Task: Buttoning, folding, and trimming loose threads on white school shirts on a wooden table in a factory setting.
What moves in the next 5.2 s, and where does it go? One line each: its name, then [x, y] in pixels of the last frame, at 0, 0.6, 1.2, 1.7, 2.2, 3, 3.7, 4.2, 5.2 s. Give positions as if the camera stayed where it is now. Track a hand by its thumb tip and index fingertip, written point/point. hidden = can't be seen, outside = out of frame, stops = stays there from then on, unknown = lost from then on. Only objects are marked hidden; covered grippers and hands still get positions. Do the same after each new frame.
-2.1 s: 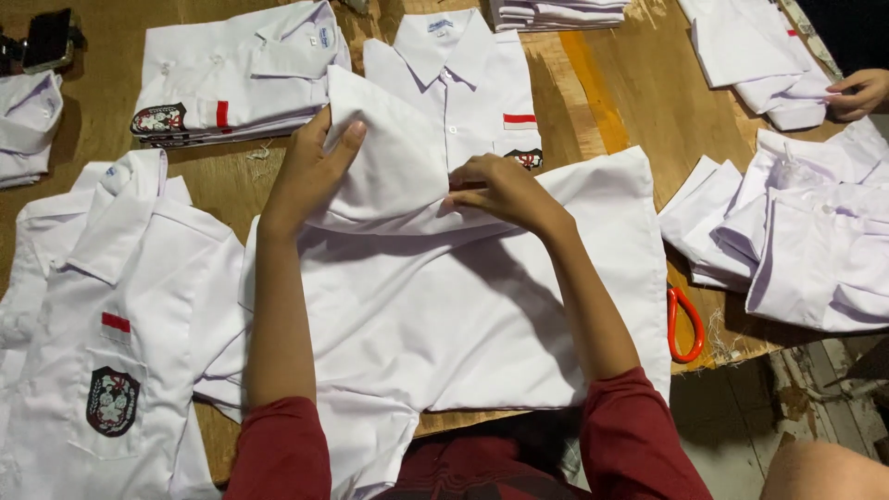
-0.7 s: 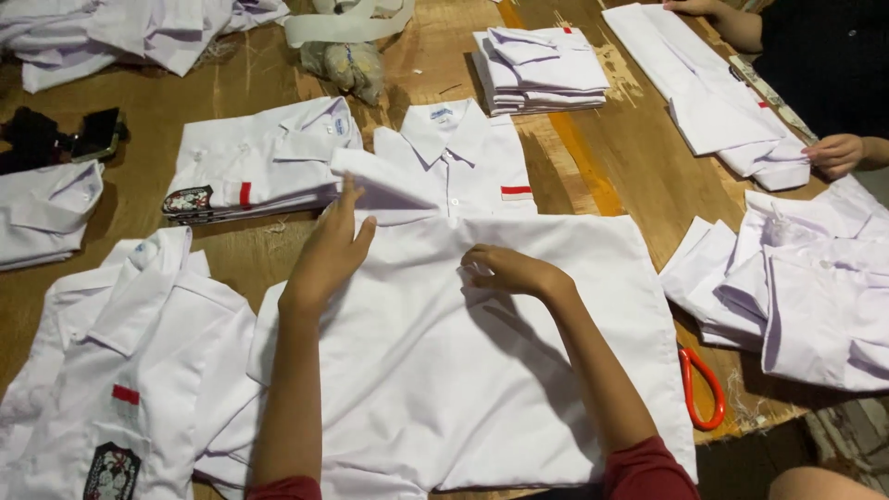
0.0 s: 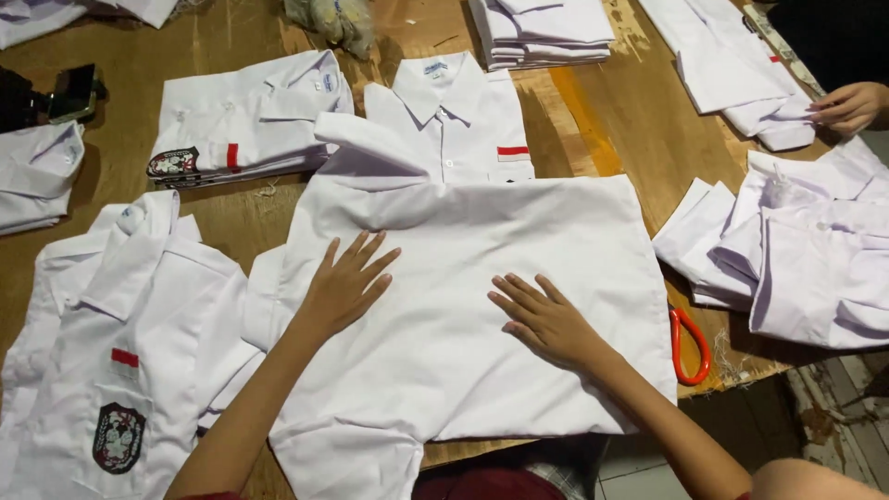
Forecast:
white short-sleeved school shirt: [456, 308] [456, 309] [456, 308] [470, 308] stops
left hand: [390, 276]/[400, 249] [392, 333]/[399, 296] [429, 381]/[446, 348] [290, 359]/[295, 342] [287, 360]/[270, 356] [299, 383]/[291, 381] [350, 381]/[355, 354] [380, 383]/[377, 339] [430, 380]/[441, 349]
right hand: [504, 326]/[488, 292] [559, 348]/[554, 313] [482, 398]/[470, 358] [690, 371]/[700, 398] unknown

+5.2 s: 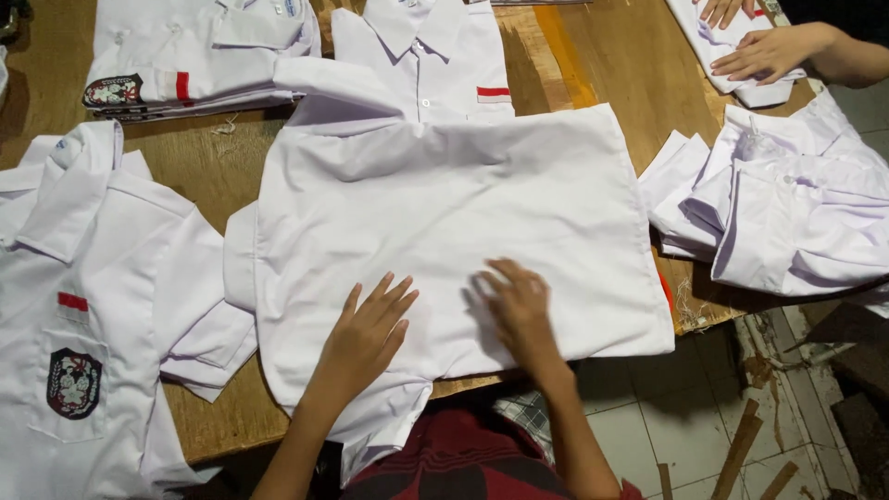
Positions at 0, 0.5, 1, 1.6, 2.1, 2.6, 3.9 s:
white short-sleeved school shirt: [447, 247] [452, 243] [451, 239] [446, 244] [439, 250] [442, 247] [453, 220]
left hand: [406, 321]/[417, 291] [382, 321]/[381, 281] [365, 315]/[370, 276] [258, 343]/[244, 326] [269, 332]/[278, 316] [289, 391]/[304, 367] [285, 307]/[292, 286]
right hand: [492, 294]/[486, 276] [572, 286]/[592, 258] [519, 311]/[517, 274] [563, 293]/[557, 280] [400, 397]/[401, 388] [423, 277]/[429, 288] [675, 307]/[671, 293]

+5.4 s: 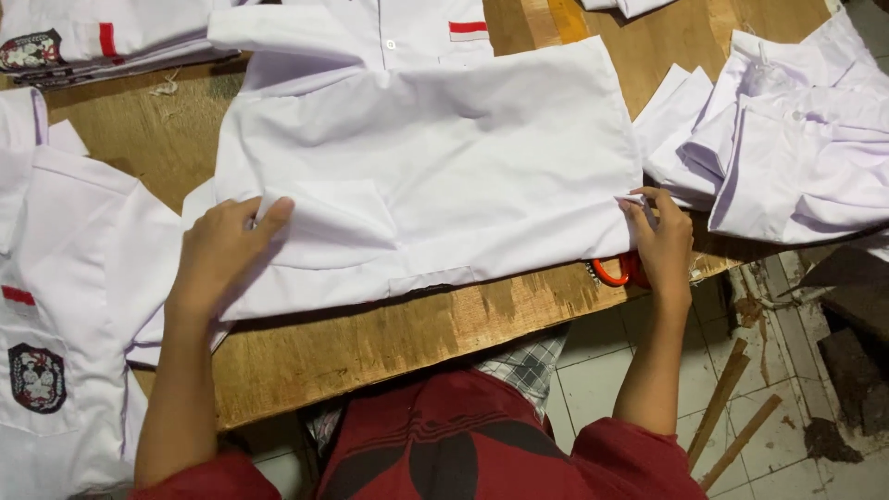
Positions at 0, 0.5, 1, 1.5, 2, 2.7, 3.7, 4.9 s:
left hand: [292, 208]/[274, 230] [274, 221]/[245, 194] [242, 298]/[234, 312] [225, 278]/[211, 280] [229, 273]/[219, 281] [352, 297]/[366, 273] [398, 285]/[398, 242] [210, 330]/[204, 312]
right hand: [623, 205]/[631, 197] [629, 204]/[642, 191] [627, 202]/[635, 197] [640, 191]/[652, 189] [630, 182]/[650, 179] [624, 186]/[641, 183] [553, 234]/[559, 199] [595, 224]/[592, 196]

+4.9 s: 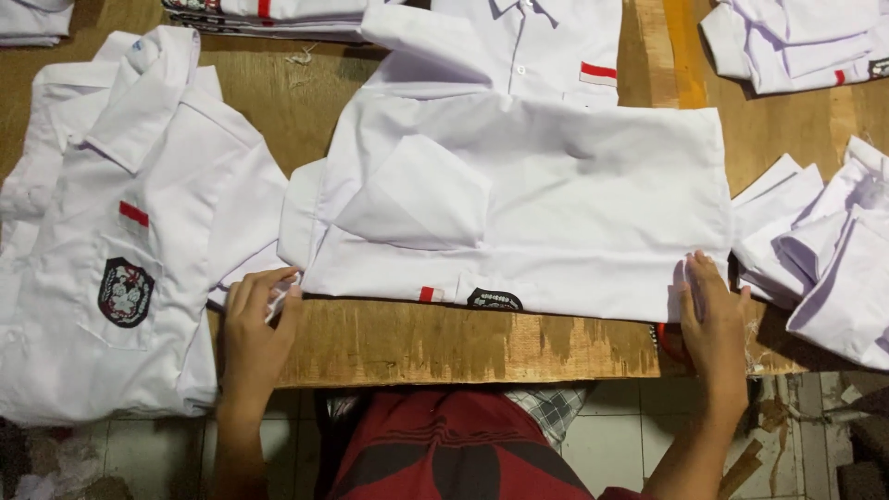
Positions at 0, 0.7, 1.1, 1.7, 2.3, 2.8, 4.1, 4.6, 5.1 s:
white short-sleeved school shirt: [517, 206] [514, 206] [513, 207] [511, 214] [518, 226] [512, 224] [517, 232] [517, 235] [521, 227]
left hand: [297, 291]/[295, 272] [314, 286]/[305, 292] [319, 288]/[290, 282] [325, 283]/[285, 268] [450, 301]/[464, 280] [465, 301]/[472, 258] [416, 167]/[420, 139] [411, 196]/[420, 149] [341, 257]/[380, 260]
right hand: [681, 288]/[684, 259] [556, 295]/[567, 251] [620, 337]/[605, 299] [633, 332]/[620, 306] [516, 328]/[512, 294] [604, 325]/[614, 281] [474, 208]/[478, 177] [472, 241]/[483, 188] [457, 301]/[443, 288]

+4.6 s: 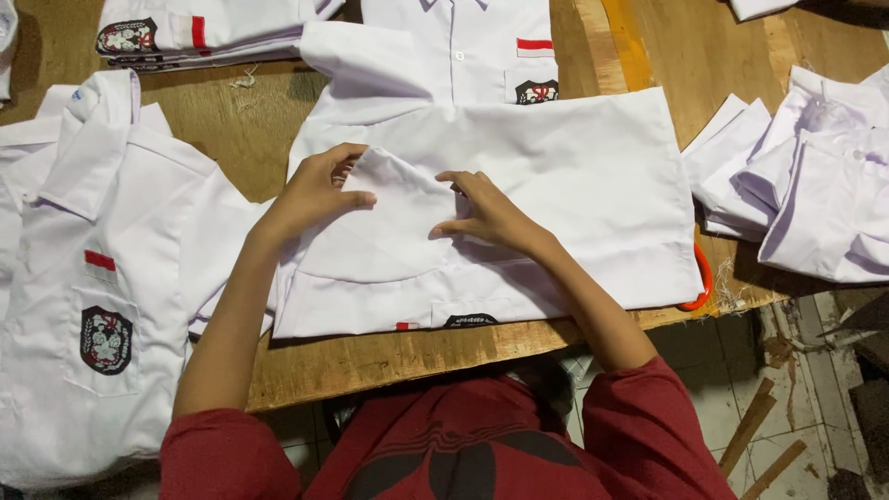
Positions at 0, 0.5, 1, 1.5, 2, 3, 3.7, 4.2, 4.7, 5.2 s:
white short-sleeved school shirt: [479, 219] [479, 211] [484, 208] [479, 212] [478, 213] [476, 213] [476, 209] [477, 220] [469, 237] [465, 240]
left hand: [369, 199]/[370, 153] [310, 270]/[349, 267] [316, 308]/[351, 294] [372, 294]/[381, 250] [383, 265]/[372, 219] [377, 289]/[388, 251] [302, 333]/[389, 293] [301, 347]/[381, 302] [354, 344]/[389, 304] [431, 191]/[438, 152]
right hand: [438, 233]/[439, 180] [431, 293]/[413, 283] [428, 319]/[405, 304] [415, 332]/[406, 310] [416, 321]/[406, 311] [506, 323]/[498, 269] [698, 310]/[637, 259] [696, 319]/[639, 275] [625, 321]/[605, 279] [494, 185]/[490, 148]

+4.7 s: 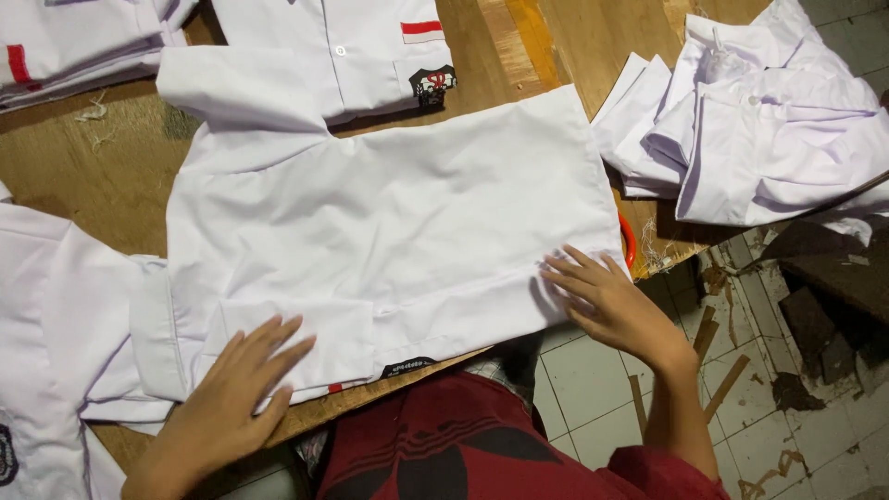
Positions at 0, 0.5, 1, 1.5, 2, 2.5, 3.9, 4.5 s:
white short-sleeved school shirt: [389, 250] [389, 250] [387, 248] [401, 251] [400, 248] [402, 253] [407, 276] [395, 279]
left hand: [283, 390]/[314, 338] [340, 206]/[340, 162] [319, 194]/[307, 149] [226, 175]/[192, 137] [191, 156]/[185, 128] [203, 172]/[187, 148] [217, 319]/[216, 308] [406, 249]/[388, 194]
right hand: [562, 305]/[535, 267] [408, 187]/[398, 147] [513, 132]/[518, 96] [545, 112]/[529, 89] [548, 111]/[541, 97] [571, 113]/[560, 108] [607, 217]/[574, 193] [411, 223]/[401, 180]

